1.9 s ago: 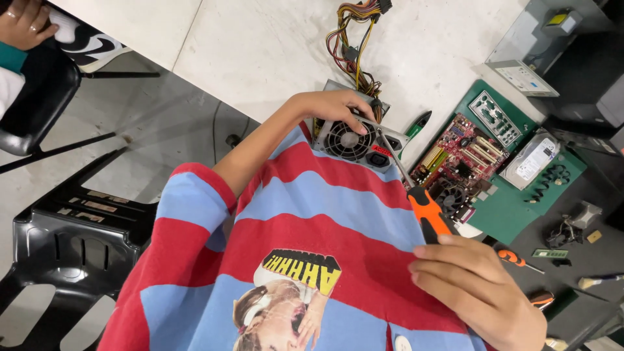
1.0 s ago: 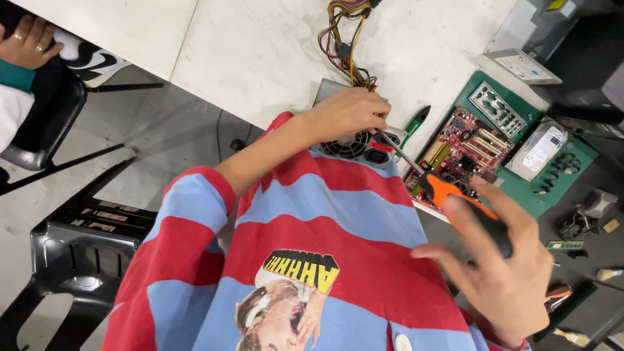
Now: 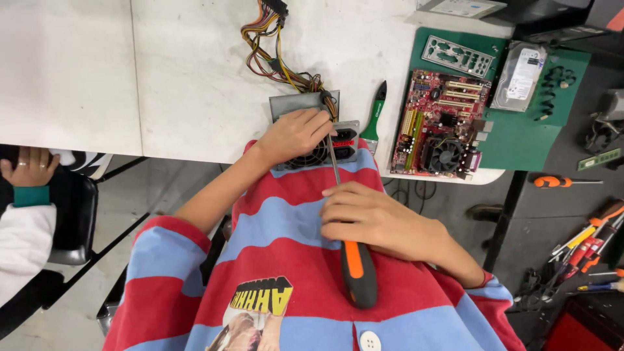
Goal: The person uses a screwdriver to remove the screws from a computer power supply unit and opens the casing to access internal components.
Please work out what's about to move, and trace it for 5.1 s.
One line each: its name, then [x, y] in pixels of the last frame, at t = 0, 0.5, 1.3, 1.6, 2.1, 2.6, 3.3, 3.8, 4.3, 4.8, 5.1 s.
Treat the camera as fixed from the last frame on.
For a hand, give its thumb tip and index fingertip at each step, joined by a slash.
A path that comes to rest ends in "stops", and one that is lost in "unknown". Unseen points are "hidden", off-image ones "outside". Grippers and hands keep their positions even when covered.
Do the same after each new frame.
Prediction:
gray power supply unit with cables: [312, 129] [321, 116] [342, 128] [337, 128] [319, 127] [325, 119] [324, 104] stops
long orange and black screwdriver: [348, 229] [392, 160] [507, 153] [482, 144] [502, 141] [570, 180] [461, 163] [446, 153] [467, 148] [450, 150] [450, 143]
left hand: [329, 125]/[325, 125] [360, 122]/[362, 116] [303, 155]/[298, 119] [304, 156]/[297, 124] [285, 161]/[283, 127] [302, 133]/[296, 132] [312, 114]/[304, 126] [312, 113]/[300, 128] stops
right hand: [334, 236]/[324, 235] [370, 142]/[379, 124] [492, 147]/[500, 148] [474, 139]/[479, 136] [483, 134]/[495, 133] [598, 188]/[586, 180] [509, 159]/[486, 154] [495, 147]/[472, 144] [530, 149]/[492, 151] [515, 157]/[482, 146] [521, 145]/[489, 138]

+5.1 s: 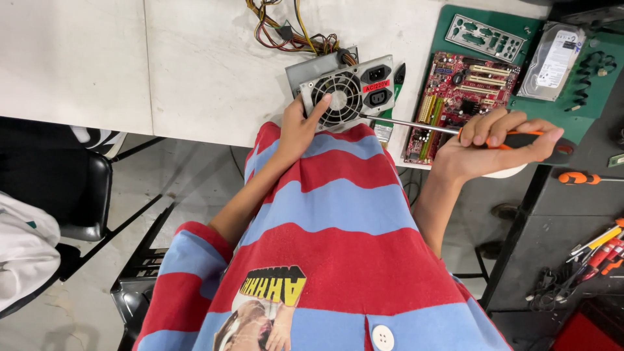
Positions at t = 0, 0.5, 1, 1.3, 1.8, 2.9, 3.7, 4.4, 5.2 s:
long orange and black screwdriver: [473, 136] [472, 133] [471, 134] [441, 157] [422, 179] [408, 184] [420, 170] [424, 167] [411, 180]
left hand: [327, 98]/[311, 116] [326, 96]/[310, 115] [327, 95]/[313, 114] [329, 96]/[320, 111] [325, 102]/[312, 119] [322, 109]/[319, 117] [323, 114]/[322, 107] [322, 111]/[321, 107] [324, 111]/[320, 117]
right hand: [553, 140]/[517, 131] [563, 138]/[523, 130] [556, 143]/[518, 133] [510, 198]/[485, 151] [484, 233]/[452, 224] [440, 238]/[414, 216] [433, 229]/[439, 180] [459, 205]/[478, 168] [485, 252]/[432, 231]

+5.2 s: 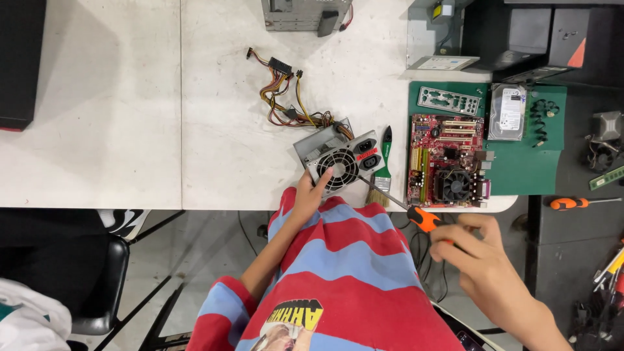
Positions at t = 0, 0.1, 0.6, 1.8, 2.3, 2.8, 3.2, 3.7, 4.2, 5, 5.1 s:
gray power supply unit with cables: [338, 158] [340, 159] [339, 158] [337, 152] [337, 153] [337, 153] [345, 153] [347, 155] [359, 156] [339, 158] [341, 158]
long orange and black screwdriver: [413, 213] [419, 209] [419, 210] [433, 212] [435, 218] [413, 191] [364, 169] stops
left hand: [330, 169]/[327, 175] [330, 170]/[328, 170] [330, 170]/[315, 156] [356, 172]/[360, 175] [348, 168]/[356, 177] [367, 166]/[359, 167] [370, 158]/[355, 163] [367, 153]/[356, 162] [346, 171]/[364, 163] [335, 165]/[319, 162] [336, 165]/[321, 162]
right hand: [492, 266]/[441, 253] [455, 258]/[441, 219] [477, 243]/[434, 237] [486, 249]/[452, 214] [480, 256]/[458, 223] [418, 212]/[432, 199] [358, 194]/[367, 184] [367, 165]/[373, 159] [523, 179]/[551, 187] [488, 162]/[548, 157] [487, 162]/[545, 158]

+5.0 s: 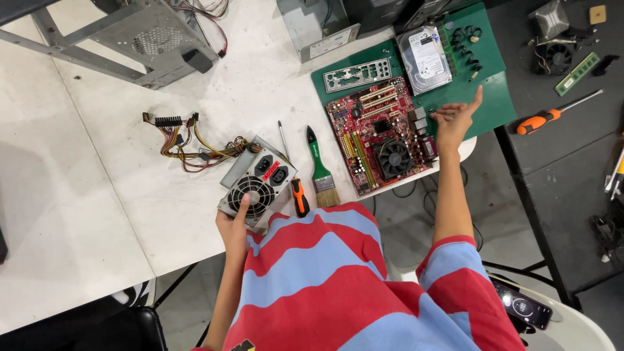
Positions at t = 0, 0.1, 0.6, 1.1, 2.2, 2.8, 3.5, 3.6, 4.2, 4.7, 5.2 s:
gray power supply unit with cables: [256, 182] [257, 183] [260, 178] [260, 165] [259, 164] stops
long orange and black screwdriver: [293, 176] [293, 176] [293, 176] [292, 182] [304, 248] [299, 261] [304, 250] [304, 249] [297, 249] [313, 251] [323, 247]
left hand: [251, 193]/[240, 193] [251, 192]/[241, 193] [232, 194]/[242, 191] [234, 184]/[247, 177] [252, 193]/[250, 180] [254, 192]/[253, 184] [254, 193]/[253, 187] [254, 193]/[253, 188] [265, 196]/[260, 184] stops
right hand: [432, 113]/[484, 86] [432, 113]/[483, 87] [400, 146]/[422, 137] [295, 203]/[302, 179] [326, 259]/[331, 239] [324, 274]/[327, 255] [326, 255]/[331, 252] [328, 254]/[329, 253] [318, 253]/[325, 245] [345, 253]/[333, 246] [350, 256]/[353, 235]

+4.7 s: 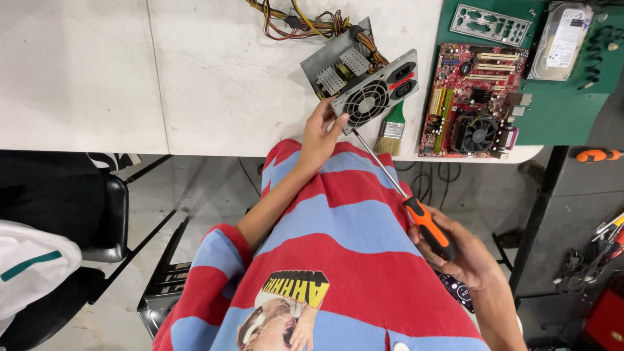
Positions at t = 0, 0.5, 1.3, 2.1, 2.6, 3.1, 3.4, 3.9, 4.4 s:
long orange and black screwdriver: [408, 200] [410, 199] [405, 201] [420, 199] [413, 194] stops
right hand: [437, 214]/[412, 201] [430, 217]/[432, 197] [419, 220]/[422, 198] [423, 220]/[431, 206] [414, 214]/[424, 199] [420, 218]/[427, 204] [414, 219]/[420, 202] [425, 236]/[437, 193] [436, 210]/[415, 197]

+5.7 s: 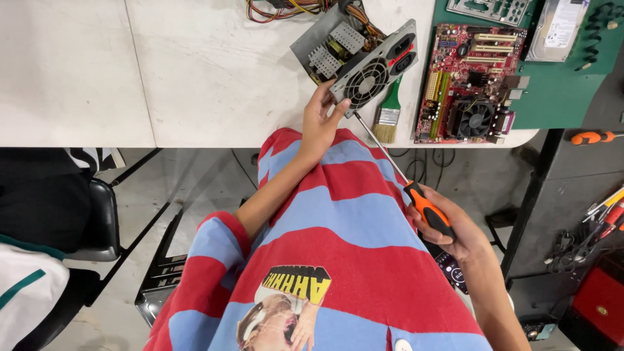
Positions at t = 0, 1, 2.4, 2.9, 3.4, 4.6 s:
long orange and black screwdriver: [409, 184] [409, 183] [410, 181] [410, 180] [413, 179] [421, 175]
right hand: [426, 189]/[406, 183] [417, 200]/[432, 162] [430, 190]/[422, 163] [418, 194]/[435, 161] [410, 215]/[451, 167] [415, 186]/[421, 170]

